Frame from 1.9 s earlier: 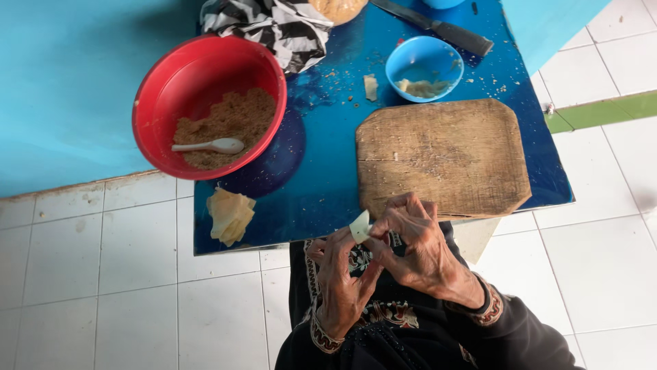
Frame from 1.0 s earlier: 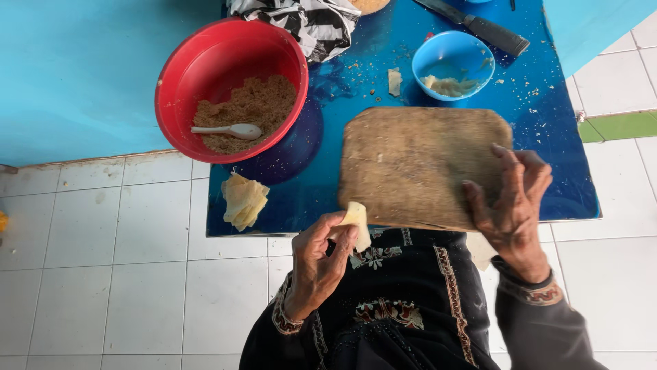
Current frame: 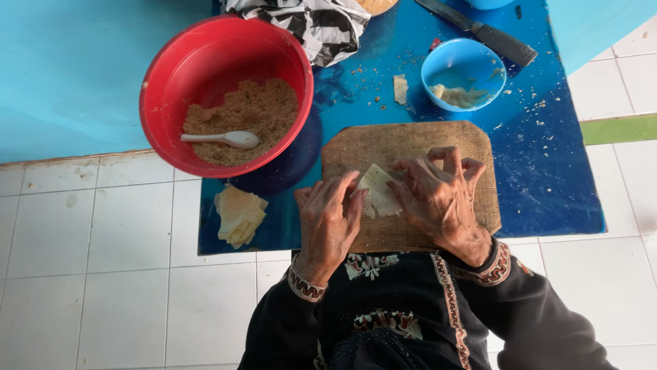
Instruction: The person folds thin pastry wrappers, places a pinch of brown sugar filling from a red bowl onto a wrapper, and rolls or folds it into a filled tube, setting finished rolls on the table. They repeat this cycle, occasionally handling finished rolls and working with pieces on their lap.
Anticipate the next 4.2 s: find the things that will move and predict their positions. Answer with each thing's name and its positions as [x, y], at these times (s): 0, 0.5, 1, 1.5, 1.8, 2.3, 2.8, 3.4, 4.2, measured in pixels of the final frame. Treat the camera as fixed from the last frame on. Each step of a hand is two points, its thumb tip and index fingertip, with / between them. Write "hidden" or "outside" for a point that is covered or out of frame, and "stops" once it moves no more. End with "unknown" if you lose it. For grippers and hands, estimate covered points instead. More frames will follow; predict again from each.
left hand: [365, 194]/[358, 177] [367, 199]/[353, 181] [364, 201]/[350, 183] [362, 200]/[349, 184] [369, 210]/[359, 186] [375, 214]/[361, 185] [373, 213]/[361, 186] [376, 213]/[365, 192] [377, 213]/[371, 196]
right hand: [391, 187]/[397, 166] [451, 127]/[453, 104] [448, 130]/[459, 108] [455, 126]/[458, 112] [456, 126]/[461, 112] [442, 128]/[446, 111] [445, 128]/[447, 110] [402, 193]/[394, 176] [414, 185]/[392, 162]

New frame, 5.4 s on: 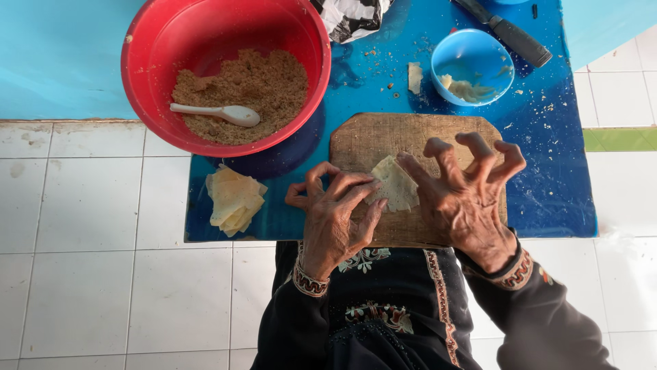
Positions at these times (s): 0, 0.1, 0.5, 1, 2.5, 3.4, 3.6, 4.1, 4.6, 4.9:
white plastic spoon: [223, 113] [223, 113] [223, 113] [201, 96] [266, 102] [293, 79] [382, 127] [409, 178] [407, 180] [412, 191]
left hand: [384, 204]/[378, 187] [384, 205]/[378, 190] [384, 195]/[370, 179] [393, 208]/[378, 175] [370, 177]/[315, 142] [360, 184]/[343, 159] [358, 194]/[352, 176] [361, 198]/[353, 185] stops
right hand: [417, 178]/[398, 159] [421, 188]/[402, 168] [307, 105]/[297, 97] [211, 102]/[231, 96] [297, 102]/[269, 101] [311, 73]/[291, 66] [418, 130]/[395, 116] [432, 189]/[418, 166] [431, 197]/[415, 173] [446, 208]/[428, 186]

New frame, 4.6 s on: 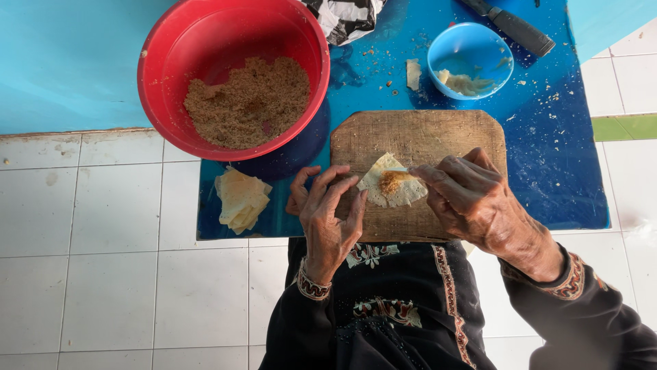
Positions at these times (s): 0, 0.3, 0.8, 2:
white plastic spoon: [409, 176] [414, 186] [413, 188] [283, 115]
right hand: [433, 191]/[414, 169] [447, 202]/[427, 180] [437, 194]/[421, 184] [416, 196]/[426, 188]

